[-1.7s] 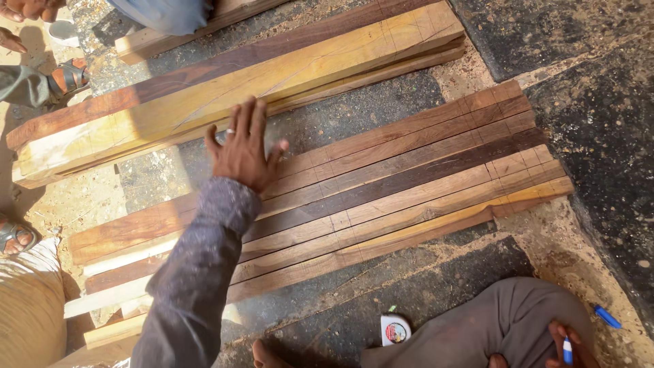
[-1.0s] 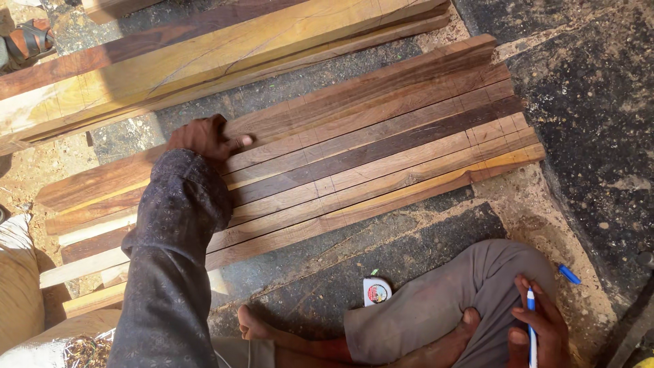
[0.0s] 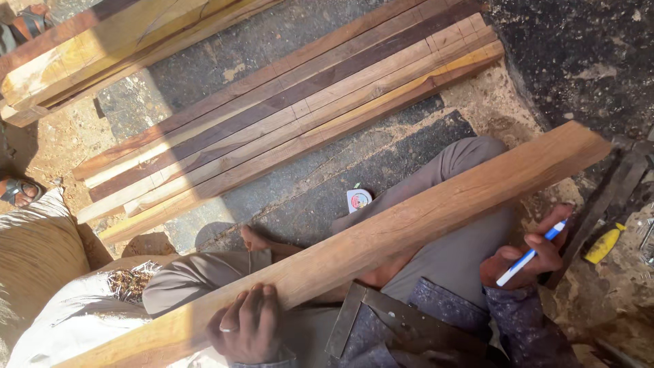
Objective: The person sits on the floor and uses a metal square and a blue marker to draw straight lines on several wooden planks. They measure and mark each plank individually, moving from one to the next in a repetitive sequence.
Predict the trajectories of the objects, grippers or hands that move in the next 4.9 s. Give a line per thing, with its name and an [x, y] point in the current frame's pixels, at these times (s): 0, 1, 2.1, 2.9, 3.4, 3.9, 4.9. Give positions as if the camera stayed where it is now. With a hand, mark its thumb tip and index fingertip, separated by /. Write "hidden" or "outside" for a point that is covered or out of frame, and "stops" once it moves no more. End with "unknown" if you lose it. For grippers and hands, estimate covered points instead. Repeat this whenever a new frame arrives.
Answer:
reddish-brown wooden plank: [332, 261] [355, 244] [381, 221] [479, 164] [496, 162] [497, 165] [477, 174]
metal try square: [360, 296] [362, 298] [484, 182] [564, 166] [575, 159] [571, 158] [559, 162]
blue and white marker pen: [531, 254] [418, 341] [572, 207] [548, 258] [549, 257] [550, 258] [602, 210]
left hand: [271, 293]/[267, 288] [352, 333]/[336, 312] [457, 248]/[487, 225] [505, 238]/[559, 197] [513, 235]/[569, 193] [512, 235]/[563, 194] [508, 242]/[554, 198]
right hand: [512, 249]/[529, 238] [407, 337]/[414, 327] [553, 174]/[574, 191] [530, 229]/[544, 239] [529, 224]/[546, 238] [531, 225]/[546, 239] [579, 199]/[571, 186]

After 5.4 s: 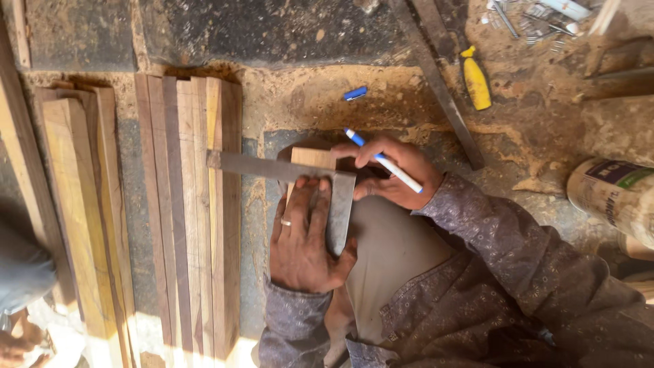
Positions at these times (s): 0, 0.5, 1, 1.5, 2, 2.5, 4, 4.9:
reddish-brown wooden plank: [312, 160] [309, 174] [307, 173] [292, 206] [289, 208] [288, 210] [305, 176] [288, 216]
metal try square: [291, 173] [286, 187] [281, 186] [286, 187] [284, 182] [282, 182] [284, 193] [279, 187]
blue and white marker pen: [384, 160] [383, 181] [381, 175] [378, 170] [323, 158] [381, 163] [364, 169] [326, 176]
left hand: [351, 237]/[320, 182] [348, 247]/[322, 198] [346, 239]/[319, 195] [347, 245]/[321, 197] [348, 244]/[322, 194] [347, 245]/[320, 194] [347, 249]/[322, 207] [343, 253]/[318, 203]
right hand: [358, 196]/[363, 164] [356, 209]/[357, 187] [373, 181]/[362, 181] [351, 180]/[332, 170] [308, 182]/[296, 169] [370, 190]/[348, 175] [359, 211]/[350, 171] [315, 190]/[300, 176]

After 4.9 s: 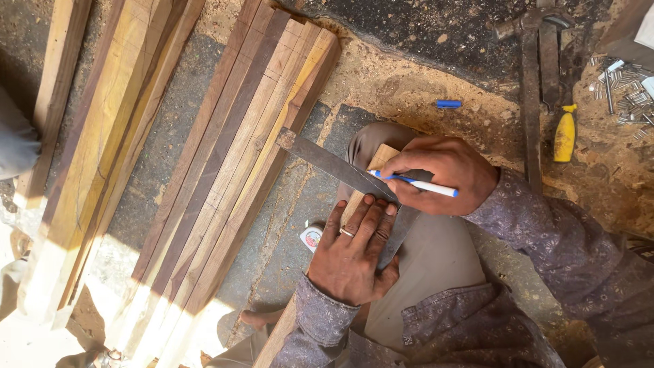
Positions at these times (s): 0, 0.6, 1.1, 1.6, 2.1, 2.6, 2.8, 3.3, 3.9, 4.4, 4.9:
reddish-brown wooden plank: [350, 206] [350, 213] [332, 243] [329, 250] [329, 246] [328, 248] stops
metal try square: [353, 176] [359, 177] [337, 214] [337, 212] [337, 214] [337, 212] [334, 211] [333, 209] [330, 216] stops
blue and white marker pen: [414, 183] [460, 192] [425, 203] [424, 202] [424, 202] [419, 209] [396, 228] [414, 233] [417, 224] stops
left hand: [392, 261]/[390, 205] [394, 263]/[390, 206] [372, 295]/[369, 243] [373, 292]/[369, 241] [373, 294]/[368, 243] [373, 294]/[369, 241] [373, 293]/[368, 240] [372, 294]/[369, 240] [371, 300]/[364, 249] stops
right hand: [395, 192]/[387, 173] [442, 217]/[427, 188] [404, 251]/[414, 196] [402, 249]/[410, 198] [401, 250]/[410, 198] [400, 256]/[395, 201] [379, 233]/[368, 208] [393, 240]/[386, 227] [398, 257]/[401, 220] stops

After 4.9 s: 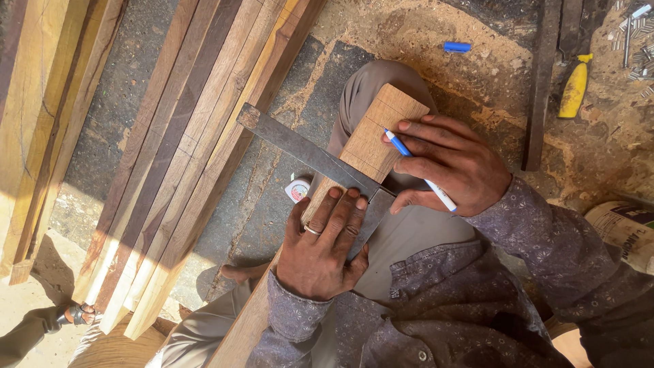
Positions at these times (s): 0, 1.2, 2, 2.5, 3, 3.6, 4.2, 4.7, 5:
reddish-brown wooden plank: [317, 199] [317, 204] [281, 269] [348, 223] [375, 195] [383, 185] stops
metal try square: [325, 164] [324, 161] [330, 172] [339, 179] [357, 155] [364, 145] stops
blue and white marker pen: [420, 170] [410, 185] [448, 114] [471, 139] [473, 153] [478, 151] [477, 148] stops
left hand: [363, 251]/[362, 201] [362, 251]/[359, 200] [343, 242]/[325, 213] [372, 261]/[371, 227] [391, 234]/[402, 196] [395, 239]/[417, 187] stops
right hand: [397, 211]/[401, 166] [397, 191]/[389, 181] [412, 135]/[442, 128] [431, 158]/[458, 153] [427, 207]/[462, 163] [435, 194]/[465, 162] stops

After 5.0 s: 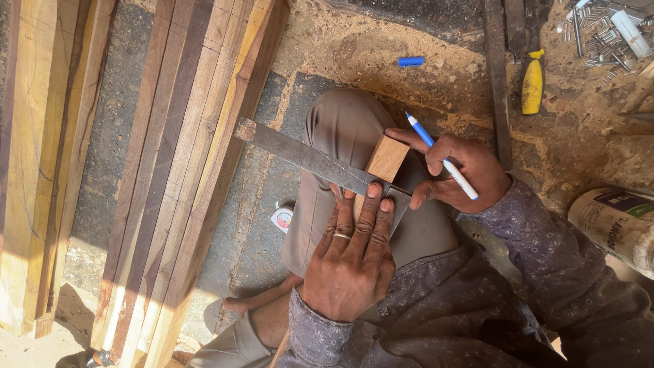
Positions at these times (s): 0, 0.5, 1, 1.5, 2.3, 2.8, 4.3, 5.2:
reddish-brown wooden plank: [360, 206] [358, 207] [358, 206] [356, 206] [358, 205] [357, 205] [373, 177] [372, 174]
metal try square: [333, 169] [331, 168] [328, 166] [327, 166] [329, 165] [330, 167] [327, 181] [325, 179]
blue and white marker pen: [441, 155] [467, 172] [426, 179] [424, 177] [452, 174] [433, 167] [429, 159] [431, 157]
left hand: [381, 251]/[387, 201] [379, 250]/[384, 201] [379, 252]/[384, 199] [376, 248]/[384, 200] [377, 250]/[383, 200] [376, 251]/[381, 201] [367, 260]/[372, 217] [369, 253]/[375, 211]
right hand: [415, 204]/[438, 173] [433, 186]/[428, 159] [400, 191]/[387, 171] [401, 191]/[389, 172] [417, 192]/[405, 179] [414, 208]/[404, 157] [401, 224]/[409, 149] [399, 219]/[408, 146]

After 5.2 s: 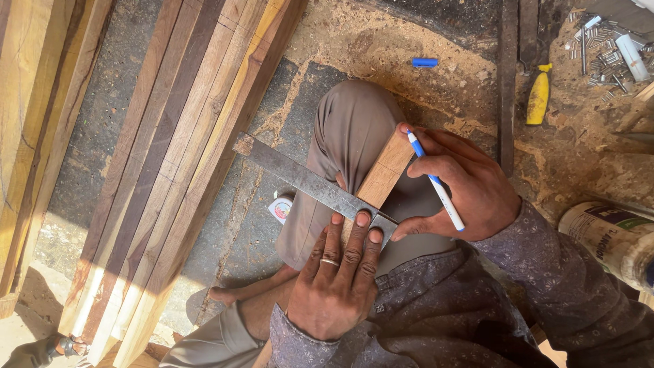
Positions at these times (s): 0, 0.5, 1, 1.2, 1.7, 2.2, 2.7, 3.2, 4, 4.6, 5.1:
reddish-brown wooden plank: [374, 191] [374, 192] [369, 188] [368, 184] [368, 184] [352, 230] [348, 230] [286, 343] [348, 205] [369, 130] [350, 173]
metal try square: [325, 191] [327, 189] [325, 190] [324, 190] [325, 189] [328, 191] [335, 200] outside [246, 355] [288, 328] [280, 294]
blue and white marker pen: [435, 181] [437, 179] [423, 217] [411, 208] [412, 211] [408, 200] [472, 184] [357, 247] [384, 132] [380, 78] [372, 101]
left hand: [362, 269]/[373, 229] [364, 270]/[375, 227] [365, 270]/[374, 228] [365, 269]/[374, 227] [366, 270]/[375, 228] [366, 273]/[374, 232] [361, 277]/[365, 238] outside outside outside/[264, 350] [319, 351]/[311, 339]
right hand: [397, 239]/[414, 168] [399, 238]/[414, 168] [388, 216]/[384, 194] [379, 214]/[373, 200] [380, 217]/[374, 205] [378, 214]/[369, 199] [440, 211]/[420, 193] [343, 281]/[338, 245] [394, 155]/[356, 146] [419, 94]/[387, 86] [375, 108]/[369, 107]

